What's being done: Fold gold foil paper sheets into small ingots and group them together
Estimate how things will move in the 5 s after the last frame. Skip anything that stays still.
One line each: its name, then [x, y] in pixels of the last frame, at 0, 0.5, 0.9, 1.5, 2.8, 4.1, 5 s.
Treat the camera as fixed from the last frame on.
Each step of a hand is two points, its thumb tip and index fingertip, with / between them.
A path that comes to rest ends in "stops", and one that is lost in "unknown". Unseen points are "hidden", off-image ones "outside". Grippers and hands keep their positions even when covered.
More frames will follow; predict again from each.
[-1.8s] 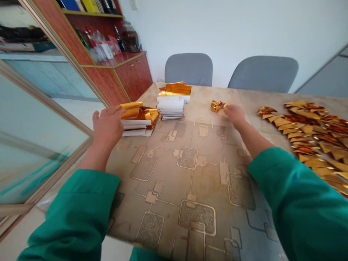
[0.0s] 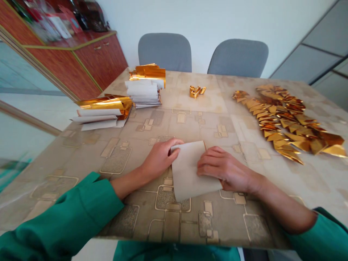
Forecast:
gold foil sheet with white back: [191, 170] [203, 167] [201, 169] [199, 162] [197, 159] [202, 162] [200, 168]
left hand: [179, 151]/[184, 149] [186, 181]/[197, 174] [189, 177]/[192, 169] [189, 164]/[190, 153] [184, 158]/[185, 147] [194, 203]/[205, 171] [170, 191]/[183, 170]
right hand: [206, 178]/[198, 177] [215, 163]/[208, 166] [218, 173]/[209, 170] [211, 164]/[209, 165] [211, 157]/[214, 162] [210, 182]/[206, 174] [221, 183]/[215, 178]

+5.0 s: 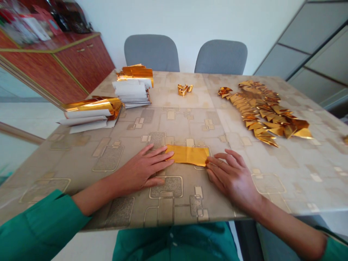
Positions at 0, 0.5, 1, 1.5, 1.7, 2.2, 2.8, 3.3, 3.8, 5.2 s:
left hand: [164, 182]/[175, 162] [163, 175]/[172, 163] [180, 161]/[183, 160] [174, 159]/[175, 160] [175, 160]/[175, 162] [173, 161]/[174, 161] [174, 163]/[174, 161] [174, 163]/[177, 162] [179, 169]/[182, 161] [174, 158]/[172, 158]
right hand: [208, 169]/[203, 165] [204, 173]/[199, 167] [189, 163]/[191, 159] [194, 160]/[194, 163] [196, 162]/[193, 164] [199, 164]/[200, 163] [200, 159]/[199, 157] [202, 154]/[200, 157] [195, 157]/[195, 161] [191, 161]/[196, 164]

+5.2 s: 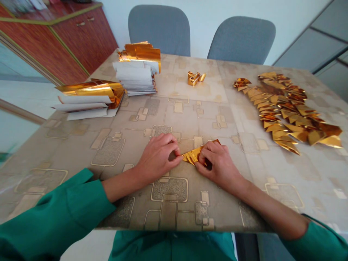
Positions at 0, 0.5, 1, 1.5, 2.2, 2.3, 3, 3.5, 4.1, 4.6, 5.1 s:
left hand: [180, 157]/[177, 157] [185, 159]/[187, 156] [175, 167]/[187, 162] [186, 170]/[196, 164] [172, 164]/[193, 163] [171, 163]/[192, 163] [186, 168]/[194, 161] [189, 166]/[189, 154] [186, 148]/[191, 150] [191, 174]/[187, 167] [179, 166]/[175, 167]
right hand: [198, 161]/[203, 165] [198, 161]/[202, 163] [200, 163]/[204, 165] [199, 162]/[203, 164] [198, 163]/[197, 164] [198, 163]/[199, 166] [201, 166]/[197, 167] [211, 166]/[206, 160] [207, 169]/[199, 166] [199, 168]/[195, 169] [193, 160]/[194, 164]

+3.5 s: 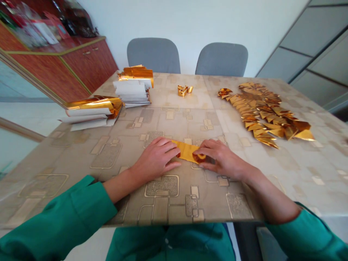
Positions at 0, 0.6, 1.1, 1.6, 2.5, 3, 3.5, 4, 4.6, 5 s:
gold foil sheet with white back: [187, 152] [184, 158] [182, 153] [181, 151] [179, 151] [181, 149] [185, 149] stops
left hand: [180, 164]/[180, 154] [177, 148]/[181, 151] [181, 171]/[178, 165] [171, 165]/[168, 167] [169, 162]/[165, 165] [175, 170]/[178, 167] [171, 171]/[177, 166] [164, 174]/[172, 168] [168, 174]/[173, 168] [173, 171]/[179, 165]
right hand: [200, 163]/[195, 158] [195, 165]/[188, 163] [188, 164]/[185, 167] [183, 159]/[185, 163] [180, 155]/[186, 157] [183, 154]/[187, 156] [190, 165]/[183, 161] [193, 163]/[187, 160] [193, 163]/[188, 161] [191, 163]/[187, 163]

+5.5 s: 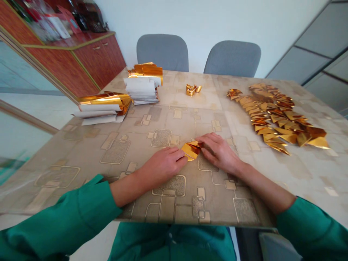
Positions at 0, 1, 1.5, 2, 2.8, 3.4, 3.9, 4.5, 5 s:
gold foil sheet with white back: [191, 150] [185, 154] [184, 156] [186, 152] [188, 159] [185, 162] [187, 157] stops
left hand: [181, 162]/[184, 160] [176, 155]/[176, 156] [175, 154]/[180, 146] [173, 152]/[176, 156] [182, 163]/[180, 165] [180, 174]/[181, 170] [178, 176]/[186, 164] [180, 184]/[185, 163] [180, 183]/[186, 164]
right hand: [202, 147]/[194, 142] [194, 152]/[194, 149] [195, 155]/[194, 155] [198, 155]/[197, 160] [199, 162]/[195, 163] [194, 169]/[192, 167] [189, 156]/[192, 157] [187, 155]/[191, 155] [186, 155]/[192, 153]

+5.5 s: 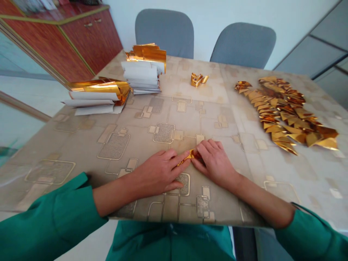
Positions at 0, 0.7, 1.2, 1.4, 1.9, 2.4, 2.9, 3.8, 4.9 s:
gold foil sheet with white back: [189, 156] [189, 156] [190, 156] [190, 155] [190, 155] [190, 155] [193, 154] [187, 155] [191, 149]
left hand: [182, 186]/[190, 161] [171, 188]/[185, 166] [180, 187]/[184, 167] [184, 182]/[183, 168] [179, 180]/[190, 163] [177, 180]/[189, 164] [176, 182]/[189, 164] [179, 161]/[180, 157] [185, 145]/[183, 148]
right hand: [192, 156]/[197, 157] [195, 156]/[197, 156] [197, 154]/[195, 154] [196, 155]/[195, 153] [198, 154]/[196, 152] [196, 147]/[197, 148] [202, 144]/[201, 144] [195, 153]/[197, 152] [202, 148]/[199, 152]

